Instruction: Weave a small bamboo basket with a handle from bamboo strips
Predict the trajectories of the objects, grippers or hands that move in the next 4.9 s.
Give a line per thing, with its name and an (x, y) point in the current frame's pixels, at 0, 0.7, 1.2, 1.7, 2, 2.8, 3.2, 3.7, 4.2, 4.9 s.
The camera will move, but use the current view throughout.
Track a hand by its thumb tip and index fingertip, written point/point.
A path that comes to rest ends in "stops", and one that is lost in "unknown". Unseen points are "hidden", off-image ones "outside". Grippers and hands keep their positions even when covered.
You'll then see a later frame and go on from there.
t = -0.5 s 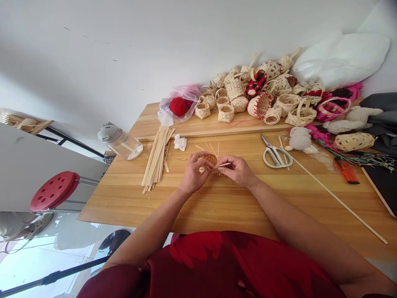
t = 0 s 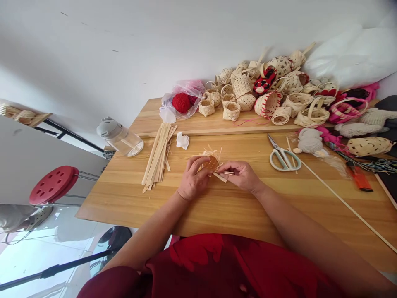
left hand: (207, 171)/(212, 173) (209, 166)/(212, 169) (216, 166)/(214, 169) (217, 165)/(210, 170) (220, 164)/(211, 170) (211, 166)/(211, 167) (213, 167)/(211, 169) stops

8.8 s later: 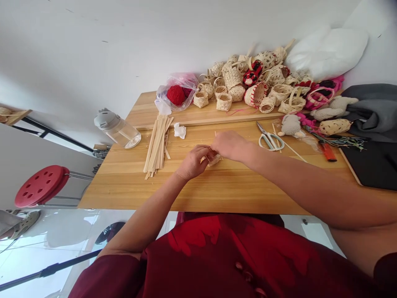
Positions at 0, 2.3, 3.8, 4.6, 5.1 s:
small unfinished bamboo basket: (213, 157) (210, 160) (209, 164) (209, 165) (207, 161)
left hand: (208, 157)/(213, 159) (204, 160)/(208, 163) (201, 165)/(206, 165) (203, 164)/(208, 164) (205, 164)/(207, 165)
right hand: (215, 149)/(216, 153) (209, 159)/(208, 160) (209, 163)/(206, 163) (209, 159)/(208, 162) (212, 167)/(208, 169)

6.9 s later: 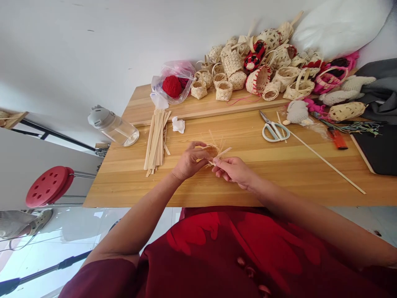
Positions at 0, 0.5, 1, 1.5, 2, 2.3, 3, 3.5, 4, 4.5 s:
left hand: (210, 159)/(213, 160) (207, 159)/(211, 163) (207, 158)/(213, 160) (210, 157)/(211, 161) (216, 157)/(218, 157) (213, 155)/(216, 158) (216, 155)/(214, 158) (217, 153)/(214, 157) (215, 157)/(213, 157) (213, 156)/(210, 156)
right hand: (213, 158)/(215, 172) (211, 165)/(214, 172) (215, 164)/(217, 172) (213, 163)/(217, 171) (215, 162)/(217, 167) (218, 162)/(218, 165) (220, 159)/(217, 164) (221, 157)/(218, 160) (220, 159)/(218, 161) (222, 162)/(216, 157)

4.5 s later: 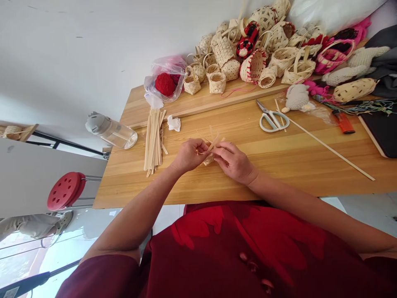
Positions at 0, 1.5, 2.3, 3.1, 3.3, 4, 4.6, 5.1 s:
left hand: (208, 152)/(205, 153) (206, 156)/(207, 161) (204, 161)/(205, 162) (204, 161)/(204, 159) (203, 162)/(203, 160) (201, 155)/(202, 158) (205, 153)/(204, 151) (206, 153)/(204, 157)
right hand: (217, 157)/(210, 153) (215, 160)/(208, 158) (214, 155)/(212, 148) (214, 154)/(214, 156) (214, 154)/(215, 156) (213, 148)/(213, 150) (213, 152)/(212, 157) (209, 159)/(214, 161)

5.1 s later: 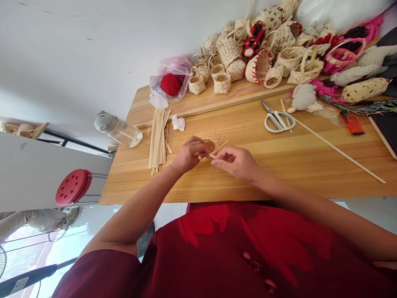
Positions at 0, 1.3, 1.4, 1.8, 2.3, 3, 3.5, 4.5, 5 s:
small unfinished bamboo basket: (210, 148) (214, 146) (213, 145) (212, 146) (213, 153) (215, 155) stops
left hand: (210, 152)/(208, 156) (215, 151)/(215, 153) (213, 149)/(214, 152) (211, 151)/(213, 152) (211, 159)/(214, 160) (215, 162)/(218, 162) (217, 160)/(218, 156) (213, 165)/(222, 163) (216, 159)/(217, 160)
right hand: (213, 158)/(218, 160) (218, 154)/(220, 156) (217, 152)/(220, 155) (219, 151)/(222, 150) (223, 156)/(219, 158) (224, 155)/(220, 160) (223, 151)/(223, 155) (221, 148)/(222, 152) (218, 150)/(221, 153)

